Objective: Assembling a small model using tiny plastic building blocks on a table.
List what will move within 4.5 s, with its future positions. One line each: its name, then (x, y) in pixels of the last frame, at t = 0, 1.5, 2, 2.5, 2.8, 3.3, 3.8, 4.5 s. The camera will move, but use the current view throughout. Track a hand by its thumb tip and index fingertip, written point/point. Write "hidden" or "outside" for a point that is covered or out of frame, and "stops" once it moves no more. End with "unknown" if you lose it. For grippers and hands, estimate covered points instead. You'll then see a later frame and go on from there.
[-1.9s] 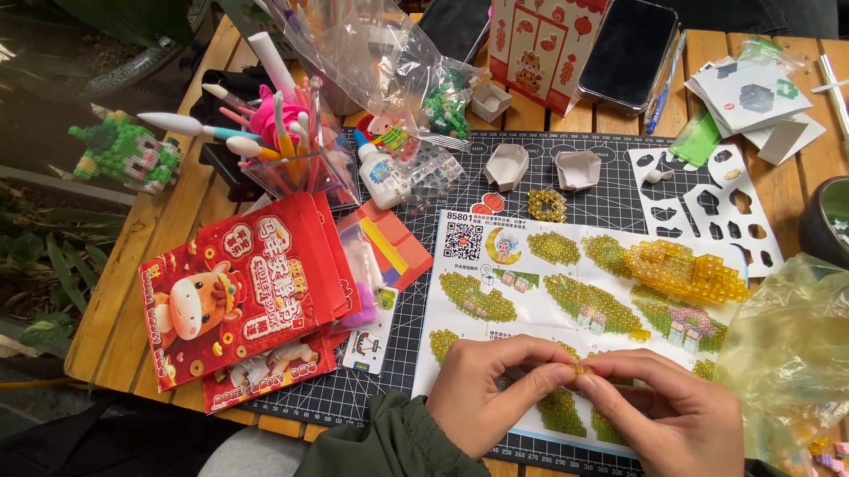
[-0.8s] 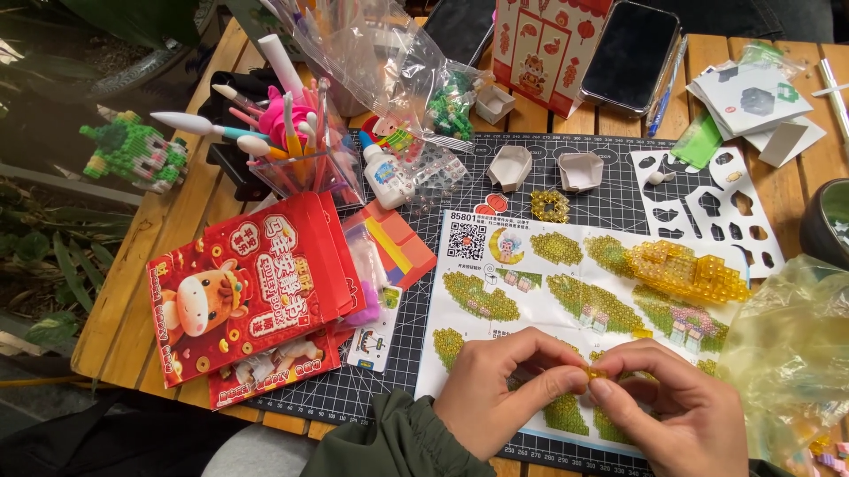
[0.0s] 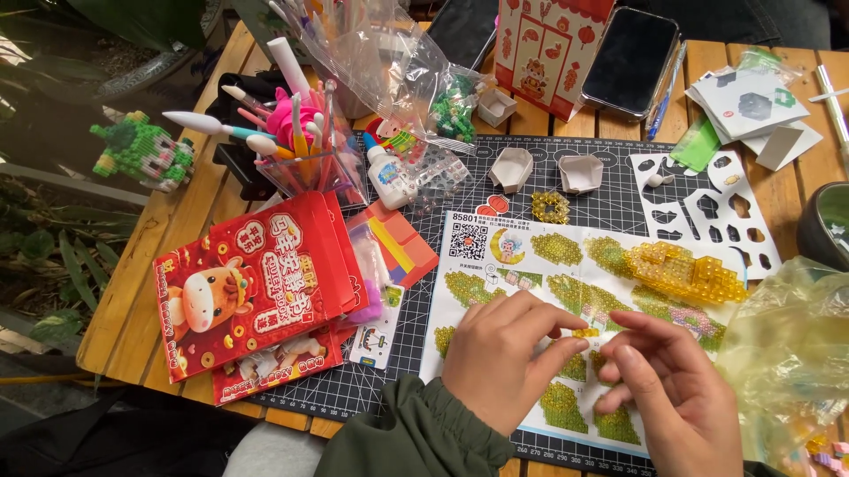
left hand: (585, 342)/(578, 332) (584, 336)/(581, 303) (572, 327)/(577, 311) (582, 334)/(582, 320) stops
right hand: (625, 353)/(615, 319) (756, 410)/(747, 379) outside outside outside/(821, 454) (828, 447)/(807, 443) (825, 442)/(806, 428) outside

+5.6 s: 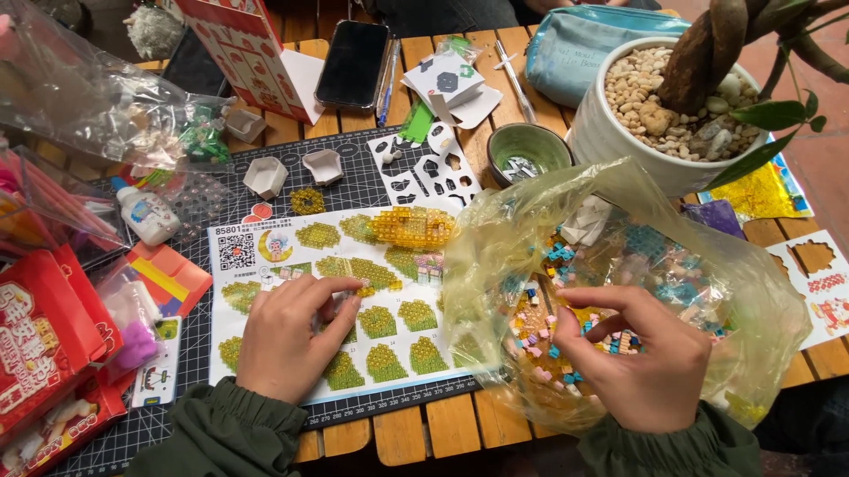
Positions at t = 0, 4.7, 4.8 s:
right hand: (566, 309)/(567, 294) (588, 299)/(585, 289) (588, 299)/(585, 289)

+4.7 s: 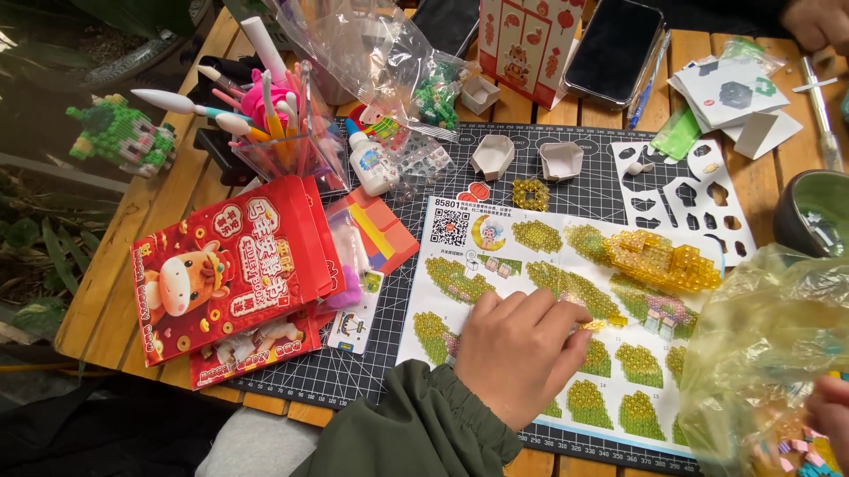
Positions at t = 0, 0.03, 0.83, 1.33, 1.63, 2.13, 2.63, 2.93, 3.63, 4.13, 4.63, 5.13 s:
small translucent yellow block assembly: (593, 325) (594, 323) (610, 321) (612, 325) (614, 329) (616, 334) (619, 335) (622, 339) stops
tiny translucent yellow block: (834, 376) (829, 375) (637, 347) (627, 357) (621, 362) (619, 367) (624, 355) stops
left hand: (585, 328)/(581, 320) (585, 328)/(581, 320) (594, 342)/(596, 314) (592, 346)/(596, 317) (596, 350)/(600, 320) (601, 356)/(601, 327) (603, 361)/(605, 329) (606, 361)/(611, 333) (610, 367)/(615, 338) (610, 363)/(620, 334) (607, 359)/(612, 333) (608, 356)/(617, 334)
right hand: (818, 407)/(818, 395) (818, 407)/(818, 395) (638, 358)/(637, 335) (634, 373)/(636, 347) (631, 379)/(627, 348) (623, 380)/(631, 337) (628, 375)/(634, 345) (632, 375)/(633, 350) (631, 371)/(637, 353) (631, 372)/(635, 349) stops

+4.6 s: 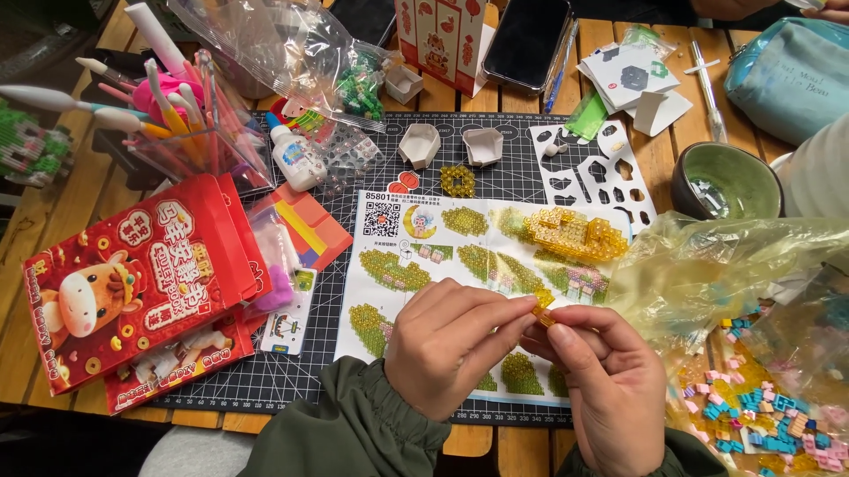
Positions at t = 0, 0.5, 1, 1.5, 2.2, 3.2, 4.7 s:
small translucent yellow block assembly: (541, 309) (543, 309) (550, 309) (548, 306) (553, 313) (566, 338) (589, 336)
tiny translucent yellow block: (545, 318) (544, 317) (547, 319) (545, 318) (549, 323) (563, 345) (583, 346)
left hand: (526, 325)/(529, 300) (527, 322)/(533, 301) (531, 327)/(537, 305) (530, 324)/(537, 302) (537, 333)/(542, 307) (555, 364)/(561, 346) (569, 359)/(582, 337)
right hand: (560, 331)/(555, 315) (556, 332)/(554, 316) (556, 335)/(557, 319) (555, 336)/(556, 315) (554, 338)/(555, 322) (563, 350)/(569, 335) (589, 354)/(604, 336)

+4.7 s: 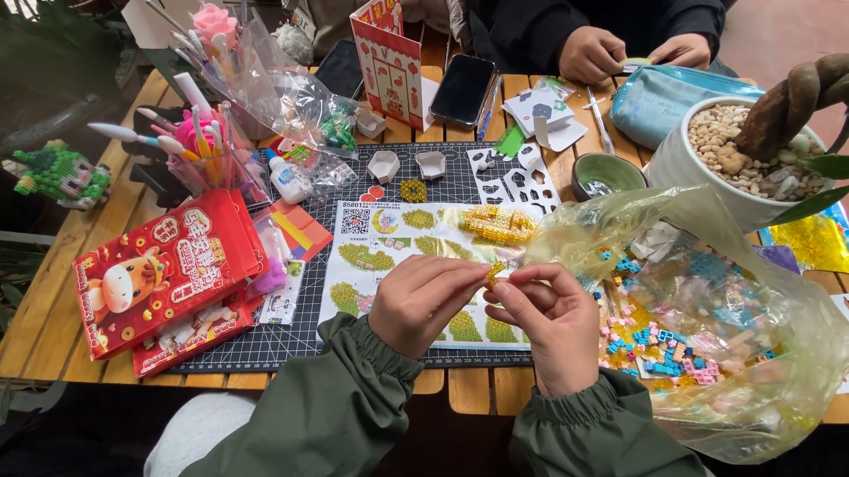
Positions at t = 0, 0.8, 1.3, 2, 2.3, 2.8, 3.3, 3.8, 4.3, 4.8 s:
small translucent yellow block assembly: (495, 273) (497, 273) (488, 269) (486, 268) (487, 268) (487, 274) (476, 286) (459, 282) (459, 276) (459, 284)
left hand: (479, 287)/(485, 268) (480, 280)/(490, 270) (473, 275)/(486, 271) (473, 275)/(479, 266) (475, 275)/(483, 268) (475, 280)/(487, 273) (463, 281)/(471, 282) (447, 278)/(457, 278) (444, 280)/(456, 268) (454, 295)/(453, 266)
right hand: (499, 289)/(511, 279) (500, 291)/(518, 282) (490, 291)/(506, 281) (489, 290)/(502, 282) (488, 290)/(503, 283) (489, 290)/(501, 283) (472, 298)/(473, 273) (466, 293)/(467, 268) (476, 284)/(473, 267) (470, 288)/(473, 272)

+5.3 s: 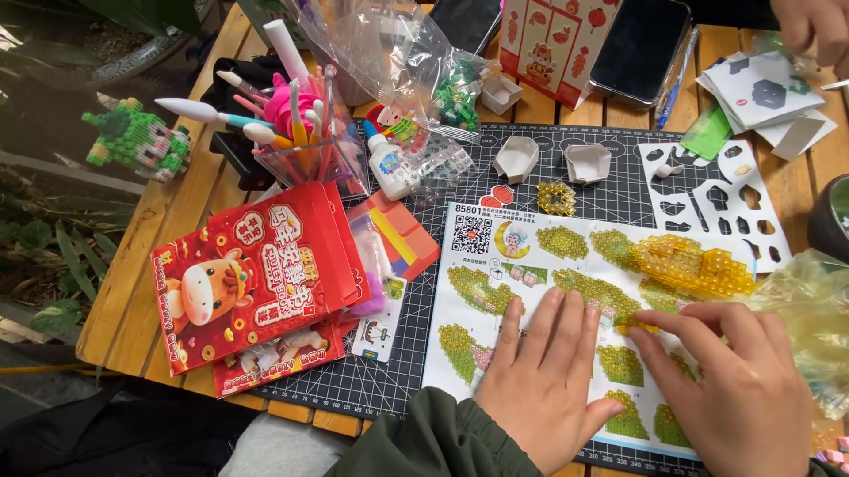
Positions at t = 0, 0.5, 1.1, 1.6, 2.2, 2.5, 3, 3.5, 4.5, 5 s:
left hand: (626, 409)/(596, 307) (627, 411)/(596, 309) (622, 406)/(597, 304) (608, 381)/(581, 295) outside outside outside outside outside outside
right hand: (636, 331)/(650, 317) (634, 324)/(637, 303) (643, 326)/(640, 292) outside outside/(826, 463) outside/(848, 465) outside outside outside outside

